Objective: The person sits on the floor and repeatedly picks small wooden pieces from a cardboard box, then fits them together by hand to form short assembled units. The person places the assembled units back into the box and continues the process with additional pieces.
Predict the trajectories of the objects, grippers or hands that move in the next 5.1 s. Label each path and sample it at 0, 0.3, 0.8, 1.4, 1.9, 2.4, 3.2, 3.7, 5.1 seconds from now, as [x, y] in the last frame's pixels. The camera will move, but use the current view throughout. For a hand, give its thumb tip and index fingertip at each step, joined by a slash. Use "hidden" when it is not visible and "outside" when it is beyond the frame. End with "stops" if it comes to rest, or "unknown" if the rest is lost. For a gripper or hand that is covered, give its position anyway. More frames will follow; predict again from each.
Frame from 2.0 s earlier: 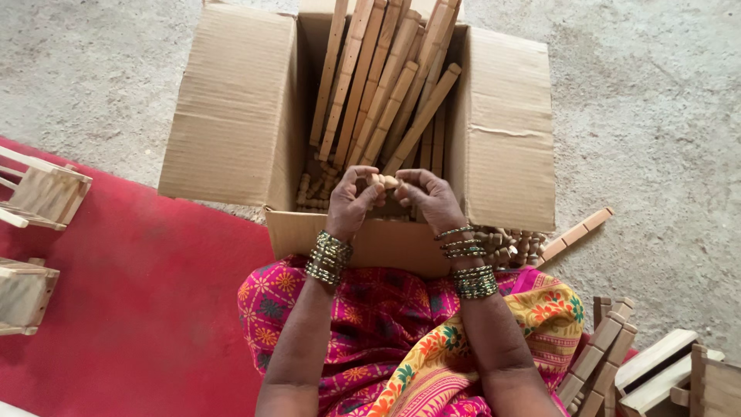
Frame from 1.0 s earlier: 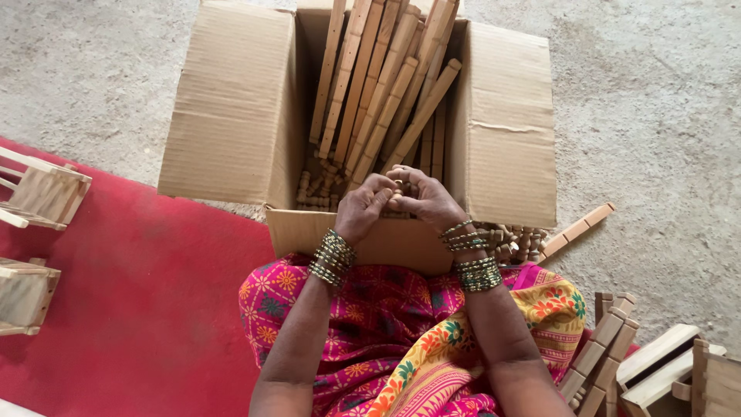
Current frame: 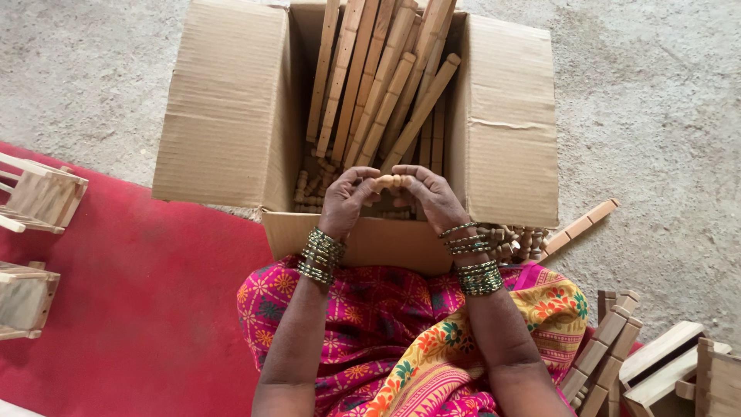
left hand: [373, 180]/[377, 173] [384, 190]/[383, 182] [393, 195]/[388, 193] [384, 187]/[384, 188] [370, 168]/[363, 168] [374, 170]/[369, 171] [375, 186]/[381, 177] [363, 192]/[377, 183] [373, 177]/[380, 173]
right hand: [407, 178]/[394, 172] [403, 180]/[395, 176] [397, 180]/[400, 186] [396, 184]/[394, 189] [400, 185]/[390, 170] [398, 187]/[391, 182] [397, 191]/[392, 172] [396, 191]/[390, 178] [404, 189]/[397, 180]

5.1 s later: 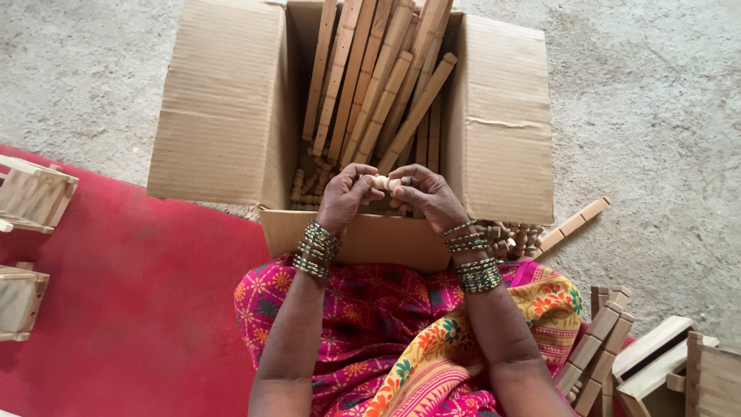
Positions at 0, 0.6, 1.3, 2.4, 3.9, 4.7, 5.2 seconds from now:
left hand: [369, 176]/[376, 172] [381, 183]/[380, 186] [381, 188]/[380, 180] [379, 171]/[381, 181] [377, 189]/[384, 179] [384, 182]/[371, 152] [379, 178]/[373, 175]
right hand: [401, 187]/[394, 178] [394, 189]/[393, 183] [390, 183]/[392, 180] [392, 191]/[391, 180] [407, 166]/[403, 167] [384, 207]/[389, 153] [400, 177]/[397, 166]

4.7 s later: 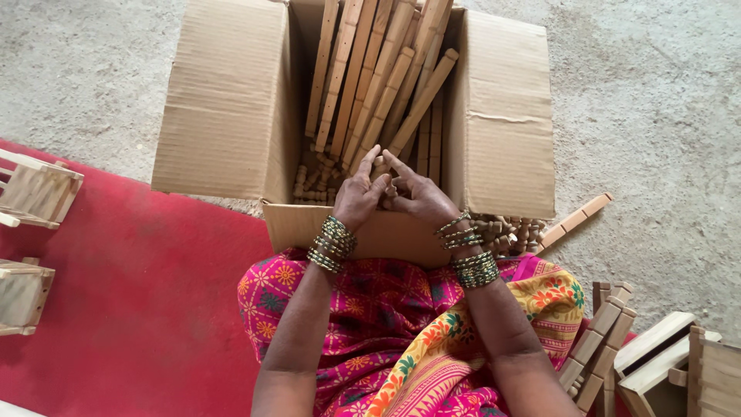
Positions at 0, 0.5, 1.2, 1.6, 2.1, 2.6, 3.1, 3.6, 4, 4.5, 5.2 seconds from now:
left hand: [386, 178]/[373, 149] [381, 175]/[375, 172] [387, 175]/[382, 175] [372, 162]/[384, 159] [374, 168]/[379, 159] [384, 182]/[387, 172] [391, 180]/[391, 177] [388, 175]/[388, 170] [389, 174]/[389, 167] [386, 169]/[386, 173] [384, 168]/[386, 164]
right hand: [386, 203]/[391, 150] [401, 174]/[399, 163] [399, 182]/[394, 169] [410, 169]/[401, 155] [404, 176]/[399, 157] [396, 176]/[392, 174] [396, 172]/[393, 178] [398, 171]/[395, 174] stops

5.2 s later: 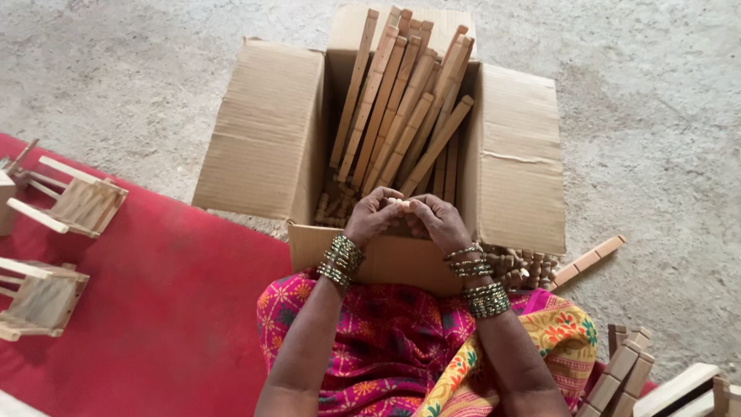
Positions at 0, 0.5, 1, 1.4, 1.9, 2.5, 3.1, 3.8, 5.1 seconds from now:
small turned wooden spindle: [401, 204] [406, 208] [487, 287] hidden hidden hidden hidden hidden hidden
left hand: [401, 201]/[402, 198] [390, 194]/[395, 205] [472, 296]/[490, 279] [442, 267]/[451, 255] [391, 236]/[389, 224] [396, 241]/[394, 235] [395, 236]/[399, 229] [399, 183]/[402, 185] [400, 193]/[403, 183]
right hand: [412, 204]/[407, 204] [412, 217]/[416, 201] [489, 291]/[482, 272] [505, 275]/[495, 263] [407, 222]/[401, 219] [401, 233]/[399, 224] [404, 222]/[406, 222] [401, 205]/[401, 201] [418, 202]/[419, 188]

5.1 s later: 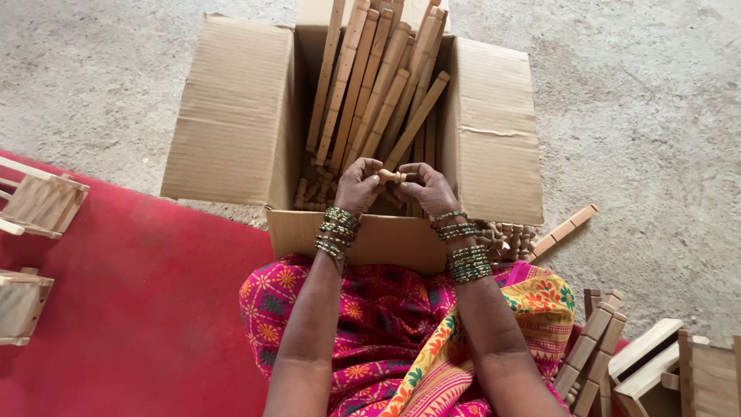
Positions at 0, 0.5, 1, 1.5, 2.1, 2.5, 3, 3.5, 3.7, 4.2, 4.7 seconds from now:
left hand: [379, 175]/[383, 164] [381, 167]/[381, 184] [389, 169]/[394, 185] [399, 181]/[397, 188] [385, 164]/[392, 186] [384, 171]/[388, 175] [392, 189]/[393, 182] [389, 186]/[387, 183] [389, 184]/[387, 184] [386, 177]/[386, 179] [389, 181]/[390, 178]
right hand: [398, 182]/[398, 168] [399, 185]/[401, 169] [396, 192]/[397, 179] [393, 196]/[393, 182] [392, 199]/[390, 182] [398, 197]/[394, 185] [400, 183]/[396, 176] [397, 185]/[406, 185] [396, 185]/[393, 179] [390, 191]/[392, 182] [397, 178]/[394, 190]

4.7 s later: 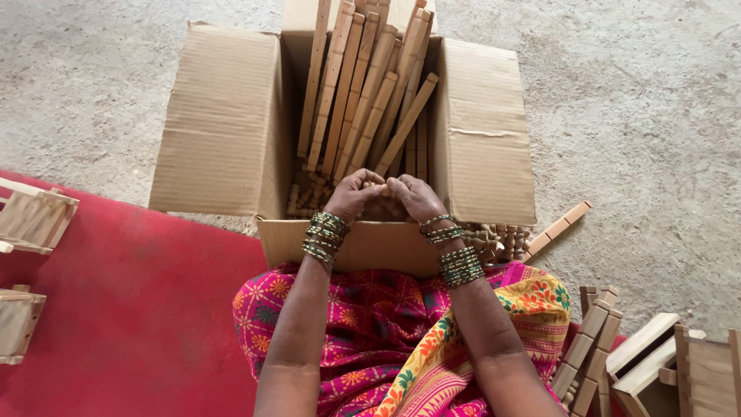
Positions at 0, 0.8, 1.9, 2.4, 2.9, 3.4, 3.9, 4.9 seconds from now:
left hand: [382, 184]/[383, 180] [377, 175]/[377, 179] [379, 178]/[377, 183] [378, 182]/[387, 170] [378, 176]/[385, 172] [370, 179]/[377, 166] [377, 177]/[382, 168] [379, 177]/[380, 183]
right hand: [391, 180]/[388, 192] [381, 185]/[383, 190] [385, 186]/[386, 187] [391, 185]/[385, 173] [382, 187]/[380, 177] [384, 200]/[381, 178] [392, 187]/[383, 172] [387, 182]/[386, 177]

